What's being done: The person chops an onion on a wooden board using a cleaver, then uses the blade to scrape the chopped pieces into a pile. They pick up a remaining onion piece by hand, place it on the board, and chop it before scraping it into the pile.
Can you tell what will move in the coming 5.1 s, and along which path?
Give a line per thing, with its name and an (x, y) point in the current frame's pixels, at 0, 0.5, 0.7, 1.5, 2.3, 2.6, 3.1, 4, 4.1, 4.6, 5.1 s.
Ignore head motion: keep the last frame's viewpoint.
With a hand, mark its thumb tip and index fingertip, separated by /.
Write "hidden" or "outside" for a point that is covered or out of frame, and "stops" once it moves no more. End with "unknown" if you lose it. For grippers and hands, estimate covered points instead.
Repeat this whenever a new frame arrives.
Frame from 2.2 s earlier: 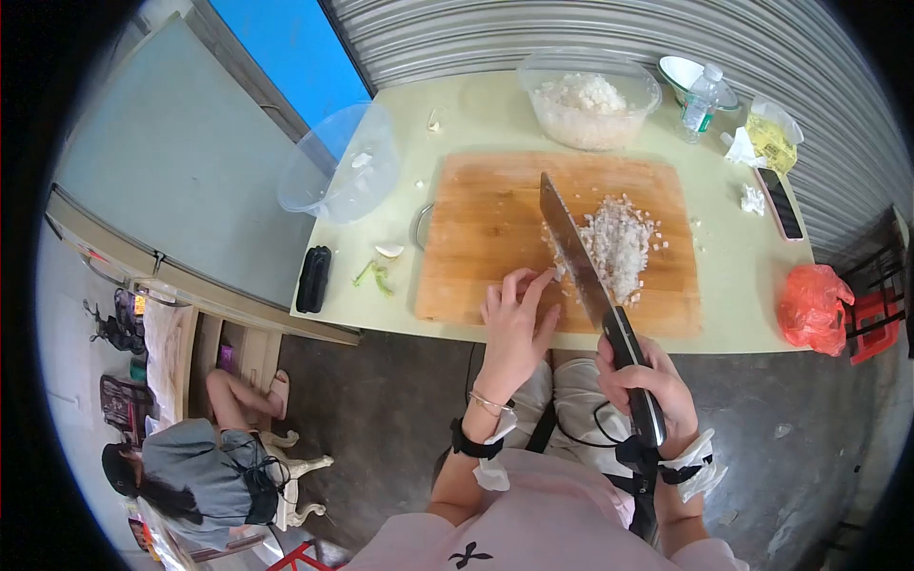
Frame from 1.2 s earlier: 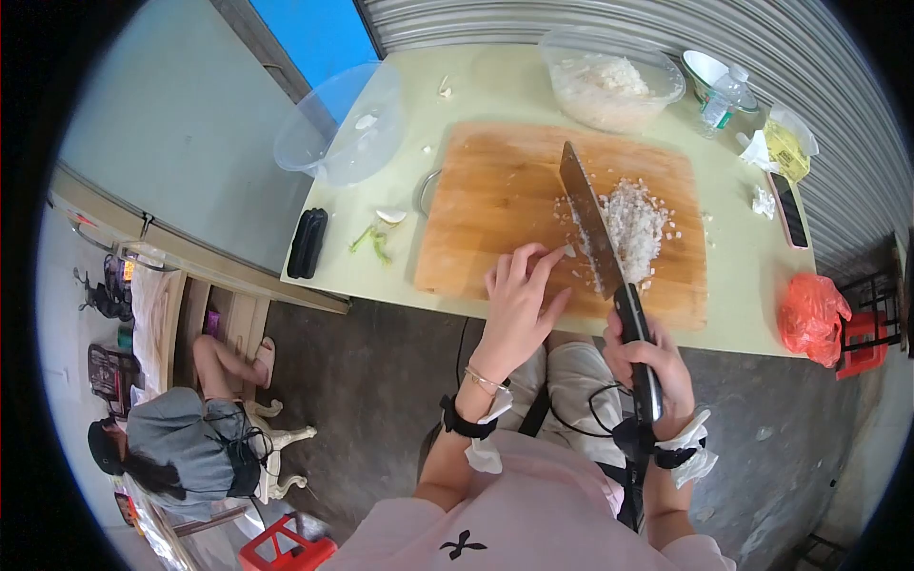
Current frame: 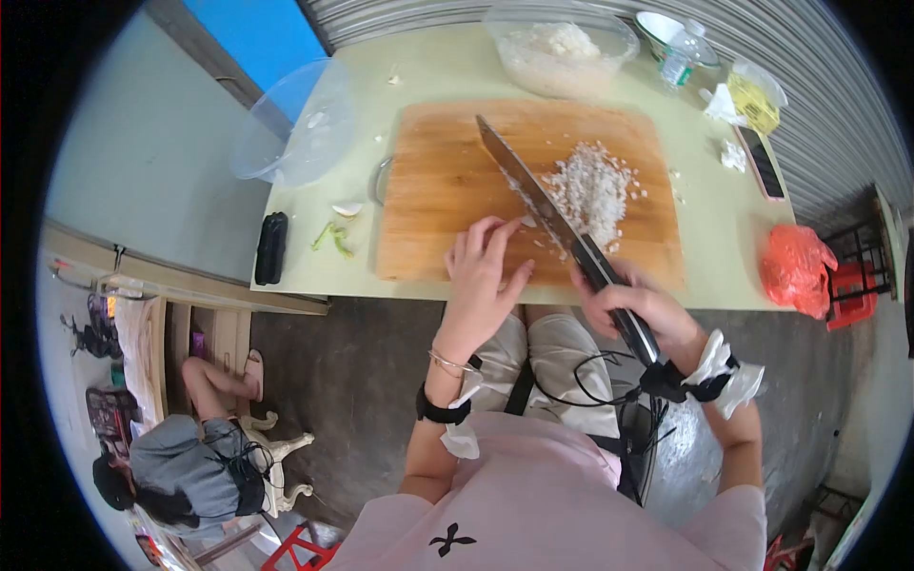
cleaver with black handle: (557, 226) (571, 216) (574, 213) (553, 218) (552, 222) (551, 199) (548, 221) (556, 223) (557, 220) (552, 237) (520, 228)
left hand: (529, 267)/(518, 222) (530, 267)/(521, 223) (530, 267)/(521, 223) (520, 255)/(502, 220) (622, 242)/(627, 258) (634, 238)/(629, 260) (622, 249)/(622, 266) (630, 265)/(634, 278) (631, 265)/(636, 279) (598, 260)/(601, 280) (556, 300)/(536, 289)
right hand: (594, 300)/(579, 286) (613, 281)/(594, 259) (612, 281)/(607, 258) (595, 290)/(598, 259) (607, 324)/(612, 270) (611, 322)/(616, 258) (609, 326)/(609, 262) (608, 336)/(615, 274) (607, 336)/(615, 276) (611, 340)/(613, 281) (684, 293)/(677, 279)

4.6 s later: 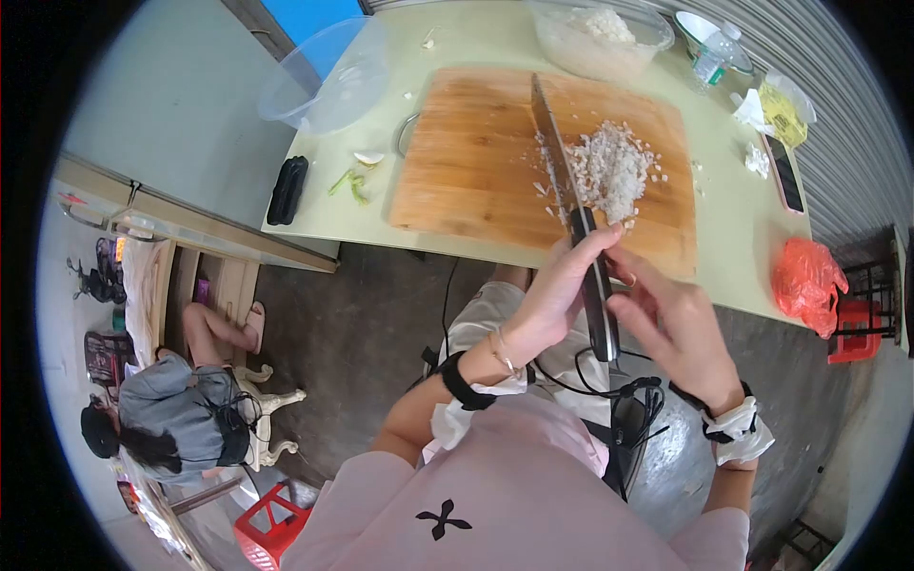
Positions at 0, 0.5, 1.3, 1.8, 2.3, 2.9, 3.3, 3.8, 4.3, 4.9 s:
cleaver with black handle: (568, 197) (538, 181) (536, 185) (565, 179) (581, 183) (577, 175) (575, 174) (561, 166) (500, 145) (520, 159)
left hand: (612, 224)/(614, 247) (566, 258)/(547, 245) (552, 269)/(534, 255) (579, 263)/(565, 249) (593, 270)/(581, 251) (588, 272)/(580, 245) (584, 266)/(577, 240) (565, 257)/(558, 234) (510, 230)/(500, 205) (531, 236)/(523, 212)
right hand: (617, 306)/(625, 248) (695, 280)/(689, 264) (686, 263)/(687, 271) (682, 262)/(685, 267) (677, 263)/(681, 261) (676, 266)/(680, 256) stops

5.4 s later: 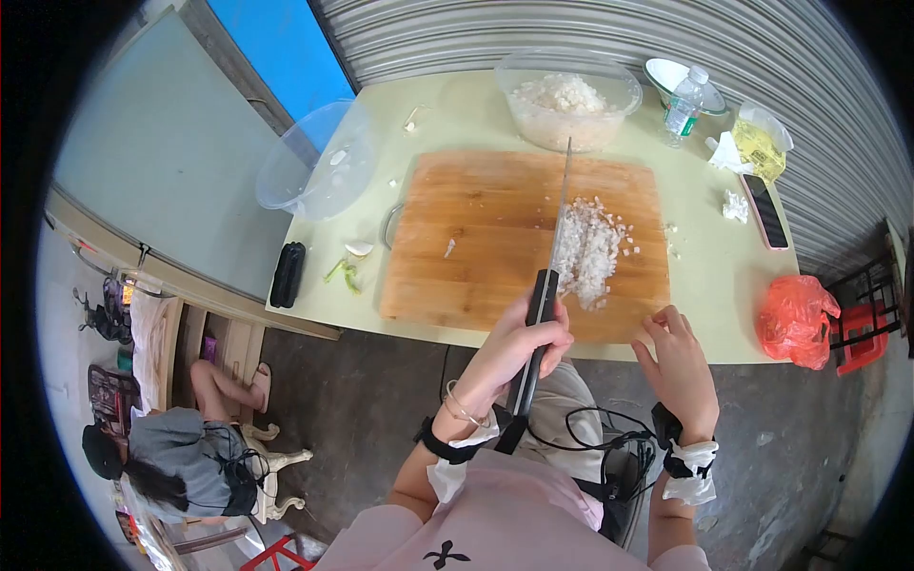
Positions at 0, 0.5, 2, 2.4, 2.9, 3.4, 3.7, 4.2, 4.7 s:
cleaver with black handle: (551, 263) (553, 264) (562, 271) (557, 273) (556, 267) (570, 268) (579, 268) (577, 270) (587, 269)
left hand: (569, 338)/(559, 317) (569, 339)/(560, 321) (569, 356)/(563, 329) (568, 355)/(559, 330) (568, 352)/(557, 327) (580, 354)/(572, 328) (585, 357)/(578, 328) (588, 348)/(582, 325) (598, 348)/(589, 325)

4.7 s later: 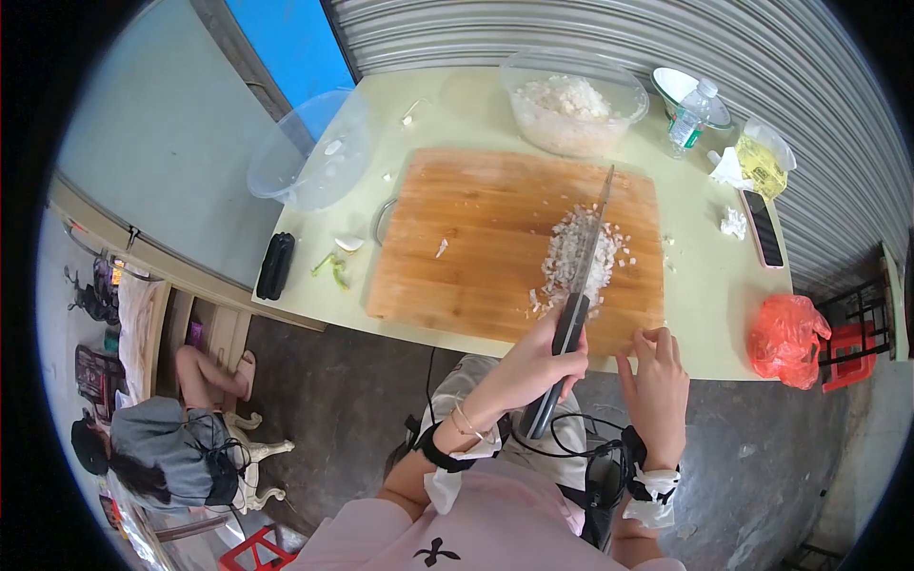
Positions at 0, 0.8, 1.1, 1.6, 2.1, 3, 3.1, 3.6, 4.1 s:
cleaver with black handle: (583, 281) (569, 282) (457, 275) (423, 276) stops
left hand: (590, 362)/(581, 338) (572, 368)/(566, 342) (472, 364)/(465, 332) (437, 361)/(431, 328) (442, 360)/(436, 329) (449, 353)/(442, 331) stops

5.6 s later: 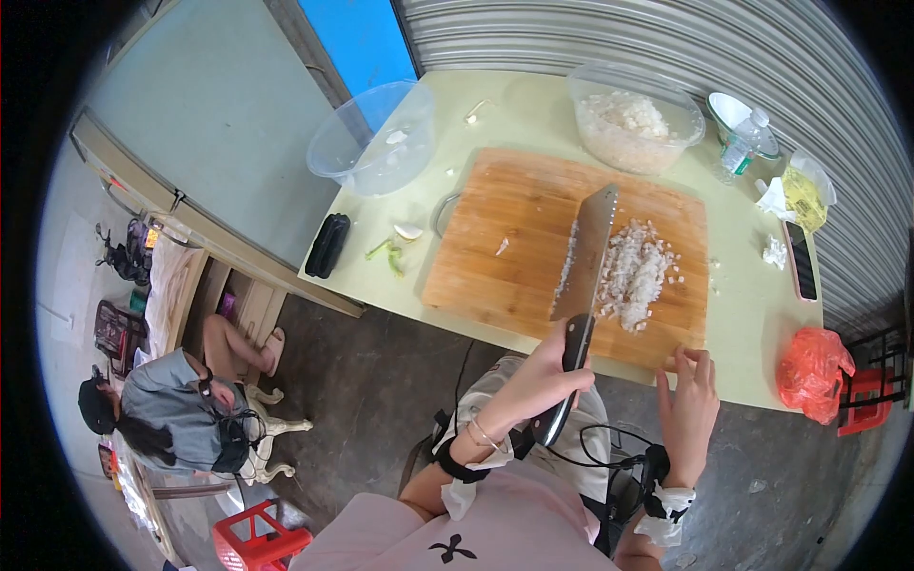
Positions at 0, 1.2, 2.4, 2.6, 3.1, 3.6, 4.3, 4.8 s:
cleaver with black handle: (583, 295) (518, 256) (603, 289) (611, 290) (620, 289) (616, 293) (614, 294) (623, 304)
left hand: (593, 377)/(588, 338) (522, 330)/(515, 309) (598, 365)/(597, 341) (605, 374)/(608, 346) (618, 371)/(617, 344) (610, 371)/(613, 345) (605, 374)/(606, 347) (610, 391)/(617, 359)
right hand: (667, 375)/(683, 352) (665, 377)/(684, 354) (663, 377)/(684, 351) (670, 379)/(683, 350) (674, 380)/(681, 361) (662, 366)/(668, 378) (669, 365)/(672, 377) (671, 366)/(675, 375)

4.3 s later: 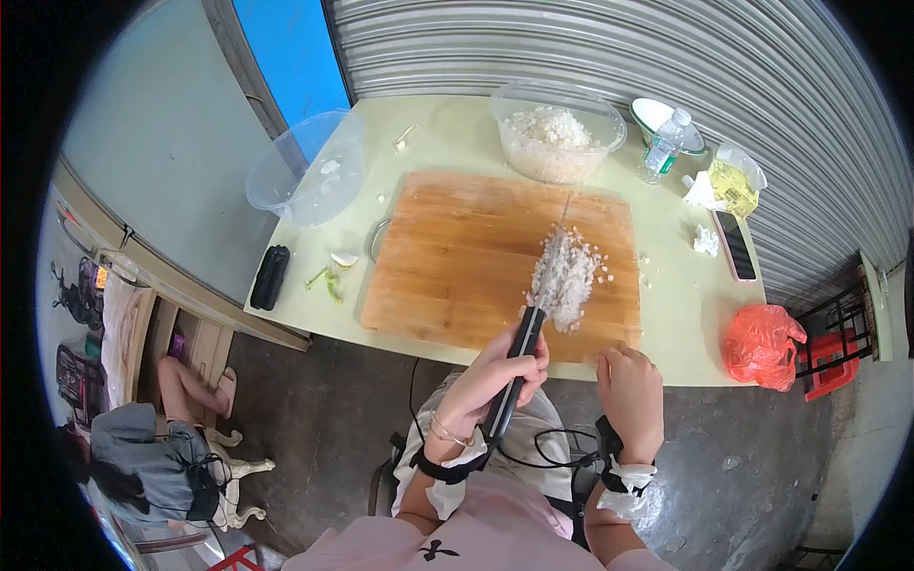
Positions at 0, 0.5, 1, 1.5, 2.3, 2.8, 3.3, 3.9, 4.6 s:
cleaver with black handle: (540, 297) (550, 305) (555, 309) (562, 311) (563, 305) (559, 302) (561, 307) (557, 303) (558, 298)
small white onion piece: (644, 257) (644, 257) (644, 257) (644, 257) (644, 257) (634, 251) (597, 259) hidden hidden
left hand: (541, 372)/(539, 347) (548, 388)/(552, 357) (557, 382)/(554, 361) (565, 376)/(561, 360) (568, 373)/(563, 358) (568, 368)/(562, 352) (570, 382)/(566, 357) (565, 371)/(561, 355) (564, 368)/(563, 351)
right hand: (607, 358)/(612, 369) (609, 359)/(615, 367) (618, 360)/(620, 359) (615, 358)/(616, 354) (612, 326)/(622, 332) (629, 250)/(626, 281) (591, 273)/(602, 285) (636, 293)/(647, 310) (626, 303)/(638, 318)

